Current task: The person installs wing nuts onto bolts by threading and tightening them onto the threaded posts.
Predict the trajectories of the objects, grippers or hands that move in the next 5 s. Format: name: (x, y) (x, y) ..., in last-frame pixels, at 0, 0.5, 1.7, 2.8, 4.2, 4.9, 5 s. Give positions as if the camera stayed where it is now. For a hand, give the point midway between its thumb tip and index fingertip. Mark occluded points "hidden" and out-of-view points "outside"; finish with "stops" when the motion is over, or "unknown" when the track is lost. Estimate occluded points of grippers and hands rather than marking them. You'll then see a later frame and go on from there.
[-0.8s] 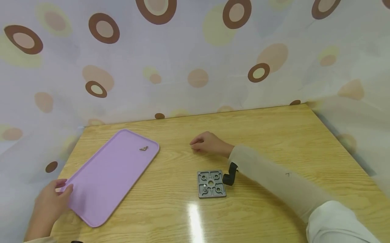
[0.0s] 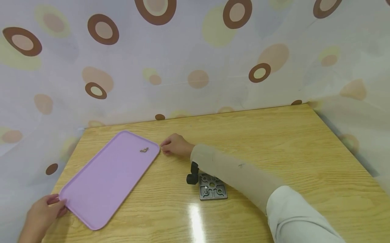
purple plastic tray: (110, 178) (111, 178) (138, 164) (169, 151) (202, 144) (212, 143) (212, 142)
left hand: (72, 195) (73, 194) (103, 167) (134, 143) (169, 129) (178, 128) (178, 127)
right hand: (167, 147) (165, 146) (187, 144) (216, 145) (251, 153) (260, 152) (260, 151)

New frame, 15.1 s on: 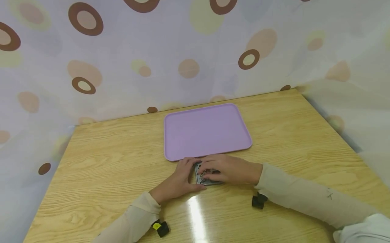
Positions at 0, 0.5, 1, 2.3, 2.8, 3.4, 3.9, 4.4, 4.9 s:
right hand: (206, 174) (206, 173) (206, 174) (204, 165) (202, 168) (202, 168) (204, 167) (207, 168) (209, 170)

